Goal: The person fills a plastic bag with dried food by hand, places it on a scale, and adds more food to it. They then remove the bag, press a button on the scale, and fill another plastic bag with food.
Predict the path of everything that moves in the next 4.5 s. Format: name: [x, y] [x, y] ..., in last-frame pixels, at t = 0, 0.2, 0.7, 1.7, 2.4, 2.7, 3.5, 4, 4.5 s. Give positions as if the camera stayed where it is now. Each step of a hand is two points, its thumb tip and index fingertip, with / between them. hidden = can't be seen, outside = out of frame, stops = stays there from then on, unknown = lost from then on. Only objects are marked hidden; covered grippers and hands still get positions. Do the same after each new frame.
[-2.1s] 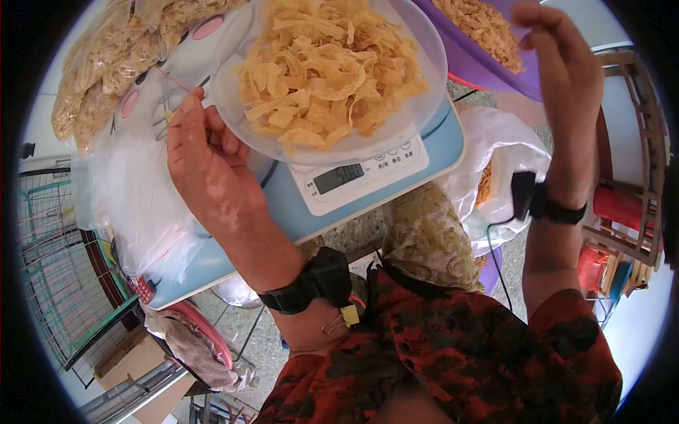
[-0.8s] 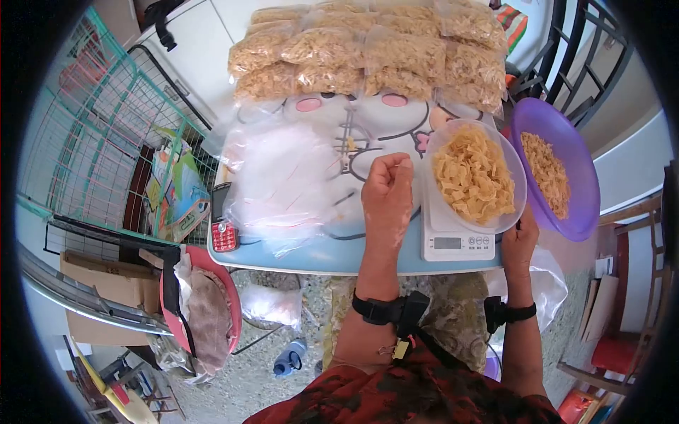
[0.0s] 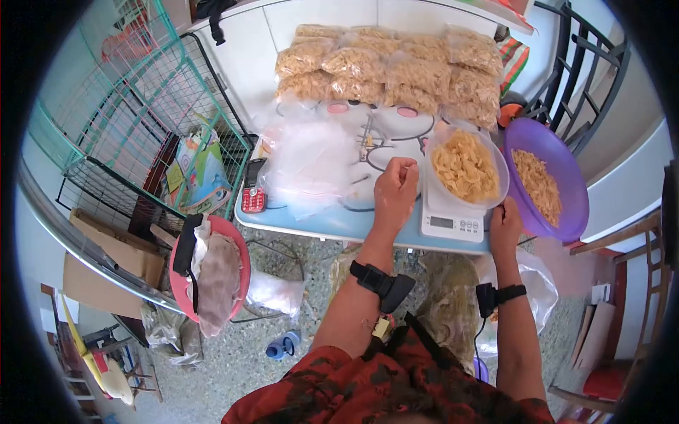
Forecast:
clear plastic zip bag: hidden hidden hidden hidden hidden hidden [313, 143] [320, 147] [303, 131]
left hand: [417, 168]/[416, 168] [418, 172]/[417, 171] [420, 174]/[419, 175] [420, 172]/[418, 174] [424, 173]/[422, 173] [422, 173]/[421, 173] [325, 168]/[311, 152] [313, 157]/[310, 160] [286, 140]/[292, 144]

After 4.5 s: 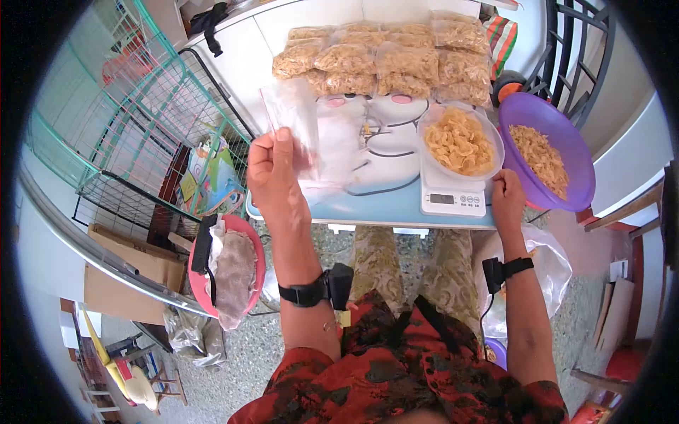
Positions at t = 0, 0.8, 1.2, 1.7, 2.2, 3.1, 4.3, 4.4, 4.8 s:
clear plastic zip bag: [294, 122] [451, 254] [457, 259] [448, 265] [453, 263] [444, 264] [444, 260] [443, 260] [435, 260]
left hand: [279, 131]/[286, 135] [437, 251]/[433, 246] [441, 244]/[440, 237] [437, 243]/[438, 248] [447, 260]/[435, 249] [435, 250]/[435, 247] [445, 245]/[439, 239] [445, 243]/[441, 239] [436, 235]/[433, 239]
right hand: [502, 181]/[499, 178] [469, 261]/[481, 227] [477, 251]/[473, 250] [473, 253]/[471, 246] [468, 248]/[464, 251] [447, 256]/[451, 248] [457, 246]/[454, 246] [455, 248]/[452, 246] [451, 252]/[449, 242]

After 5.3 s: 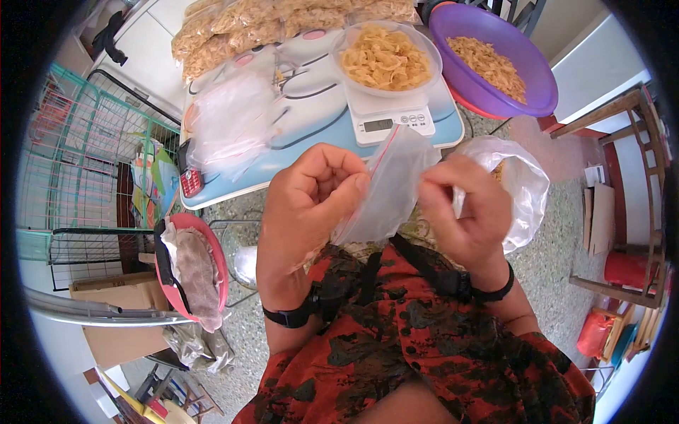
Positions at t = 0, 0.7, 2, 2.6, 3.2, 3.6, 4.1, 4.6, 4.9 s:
clear plastic zip bag: [389, 185] [382, 182] [359, 162] [340, 160] [339, 139] [326, 141] [318, 151] [290, 146] [320, 158]
left hand: [366, 175]/[361, 170] [348, 159]/[360, 171] [321, 140]/[320, 146] [307, 125]/[308, 135] [303, 122]/[298, 127] [277, 114]/[275, 114] [290, 137]/[256, 108] [237, 134]/[233, 116] [290, 132]/[276, 107]
right hand: [415, 195]/[429, 167] [402, 192]/[405, 186] [381, 217]/[388, 202] [364, 229]/[362, 213] [350, 214]/[341, 200] [393, 173]/[394, 119] [343, 107]/[332, 78] [332, 144]/[336, 102] [329, 117]/[328, 95]

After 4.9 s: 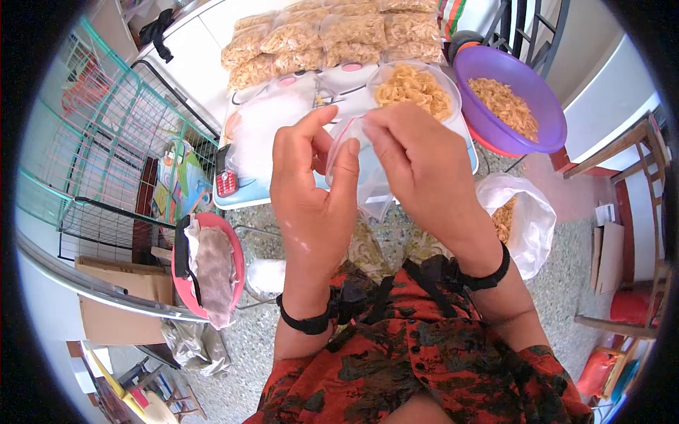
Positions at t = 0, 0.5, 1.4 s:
clear plastic zip bag: [363, 164] [356, 163] [348, 168]
left hand: [344, 142]/[336, 121] [328, 139]/[323, 143] [323, 137]/[320, 140]
right hand: [372, 135]/[373, 119] [372, 153]/[363, 116] [366, 220]/[365, 200]

